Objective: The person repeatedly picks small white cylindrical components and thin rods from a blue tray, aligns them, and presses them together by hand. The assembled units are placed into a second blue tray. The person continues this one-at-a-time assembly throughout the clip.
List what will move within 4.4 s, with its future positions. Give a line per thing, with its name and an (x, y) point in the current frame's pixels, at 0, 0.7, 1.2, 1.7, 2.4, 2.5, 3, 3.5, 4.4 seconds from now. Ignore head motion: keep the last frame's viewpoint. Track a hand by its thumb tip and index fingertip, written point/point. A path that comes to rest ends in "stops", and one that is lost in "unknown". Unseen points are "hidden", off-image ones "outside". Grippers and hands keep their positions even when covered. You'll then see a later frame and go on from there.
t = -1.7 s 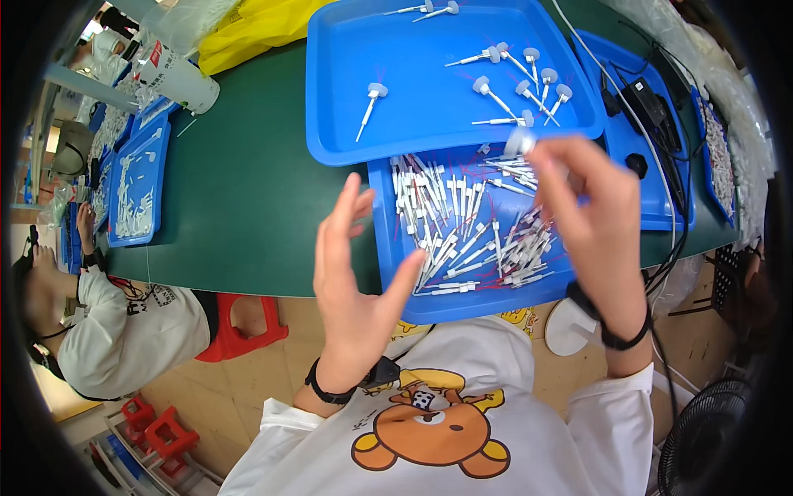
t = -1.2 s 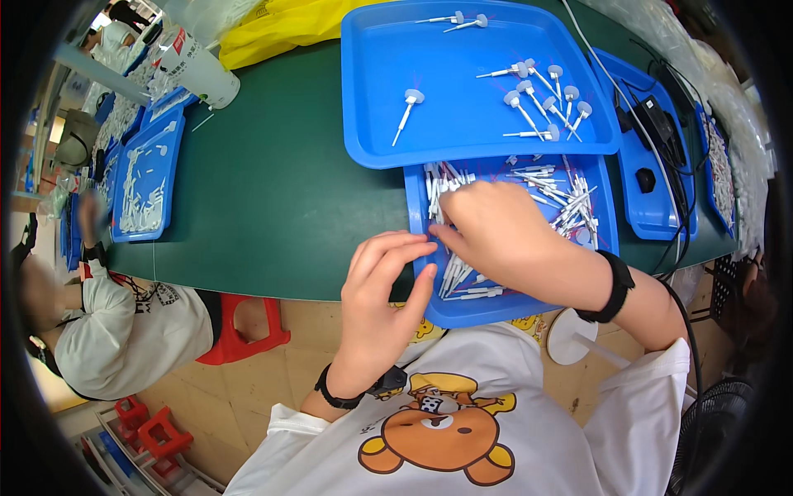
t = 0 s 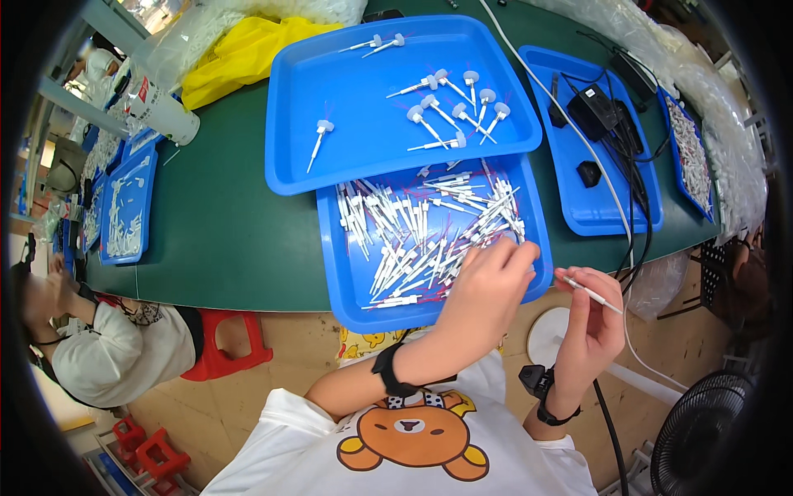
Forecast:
thin white rod with red wires: (591, 294) (539, 317) (540, 314) (536, 315) (500, 332) (504, 334) (494, 328) (504, 147) (461, 103)
small translucent white round cap: hidden (467, 284) (461, 288) (457, 288) (455, 319) (454, 322) (444, 329) (486, 124) (482, 94)
left hand: (521, 277)/(527, 266) (449, 296)/(473, 259) (446, 297)/(469, 266) (444, 302)/(463, 264) (446, 333)/(458, 298) (446, 338)/(455, 307) (438, 346)/(445, 310) (397, 297)/(391, 246) (395, 296)/(396, 256)
right hand: (576, 288)/(577, 273) (518, 315)/(515, 289) (518, 313)/(511, 291) (504, 308)/(501, 291) (471, 330)/(472, 306) (468, 333)/(468, 310) (454, 335)/(450, 317) (490, 173)/(487, 141) (439, 236)/(429, 228)

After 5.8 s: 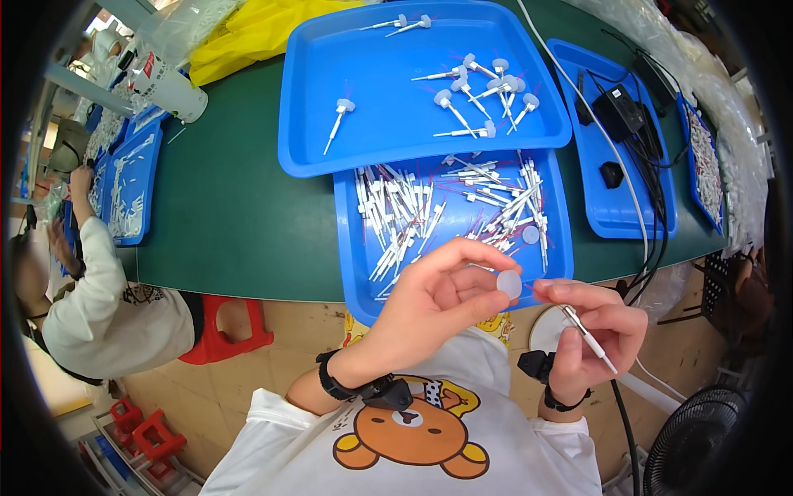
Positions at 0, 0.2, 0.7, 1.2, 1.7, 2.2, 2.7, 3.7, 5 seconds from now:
thin white rod with red wires: (590, 339) (573, 340) (564, 343) (553, 351) (558, 333) (513, 318) (491, 338) hidden hidden
small translucent white round cap: (509, 284) (502, 295) (487, 294) (486, 296) (483, 303) (476, 305) (470, 335) hidden hidden
left hand: (500, 302)/(504, 264) (487, 313)/(496, 272) (472, 314)/(483, 271) (474, 316)/(486, 275) (470, 325)/(489, 282) (467, 328)/(482, 283) (458, 354)/(466, 324) (379, 253)/(381, 224) (430, 276)/(429, 208)
right hand: (558, 322)/(589, 310) (534, 327)/(570, 313) (525, 332)/(555, 319) (513, 341)/(540, 327) (513, 332)/(535, 313) (498, 322)/(506, 302) (480, 343)/(480, 329) (521, 256)/(528, 233) (467, 264)/(455, 198)

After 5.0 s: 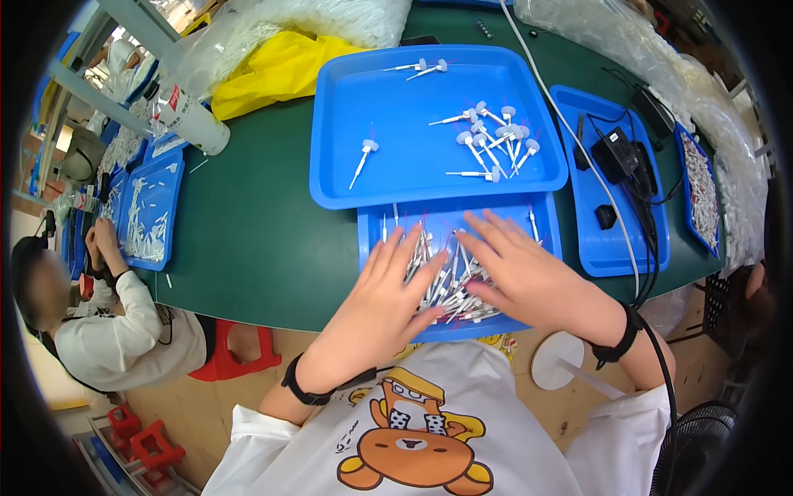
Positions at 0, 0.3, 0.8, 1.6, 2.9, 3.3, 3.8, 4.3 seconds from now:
thin white rod with red wires: hidden hidden hidden (586, 284) (594, 294) (566, 295) (564, 296) (560, 306)
small translucent white round cap: hidden hidden hidden hidden (495, 288) (483, 289) stops
pile of thin white rods: (451, 275) (446, 293) (451, 283) (477, 267) (477, 252) stops
left hand: (439, 312)/(440, 253) (428, 318)/(415, 267) (430, 314)/(426, 266) (470, 295)/(478, 272) (500, 308)/(492, 273) (477, 307)/(490, 276) (465, 299)/(486, 283) (465, 299)/(485, 282)
right hand: (472, 301)/(463, 243) (408, 254)/(387, 214) (491, 280)/(498, 229) (576, 286)/(582, 273) (568, 293)/(575, 278) (539, 299)/(542, 285) (533, 303)/(538, 289) (526, 311)/(531, 296)

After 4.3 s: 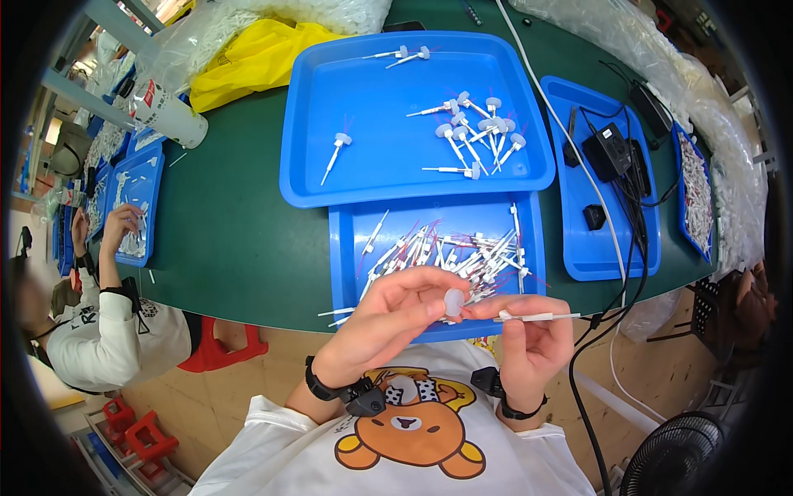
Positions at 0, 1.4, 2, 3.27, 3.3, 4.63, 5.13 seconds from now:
thin white rod with red wires: (539, 317) (529, 324) (505, 332) hidden hidden hidden hidden
small translucent white round cap: (454, 301) (459, 305) (460, 319) hidden hidden hidden hidden
left hand: (438, 305)/(461, 286) (447, 312)/(467, 286) (449, 333)/(465, 302) (354, 316)/(349, 297) (355, 317)/(350, 299) (377, 296)/(374, 278) (374, 298)/(372, 279)
right hand: (503, 320)/(508, 305) (486, 324)/(498, 310) (468, 333)/(483, 316) (463, 258)/(463, 228) (453, 274)/(451, 245) (468, 387)/(476, 374) unknown

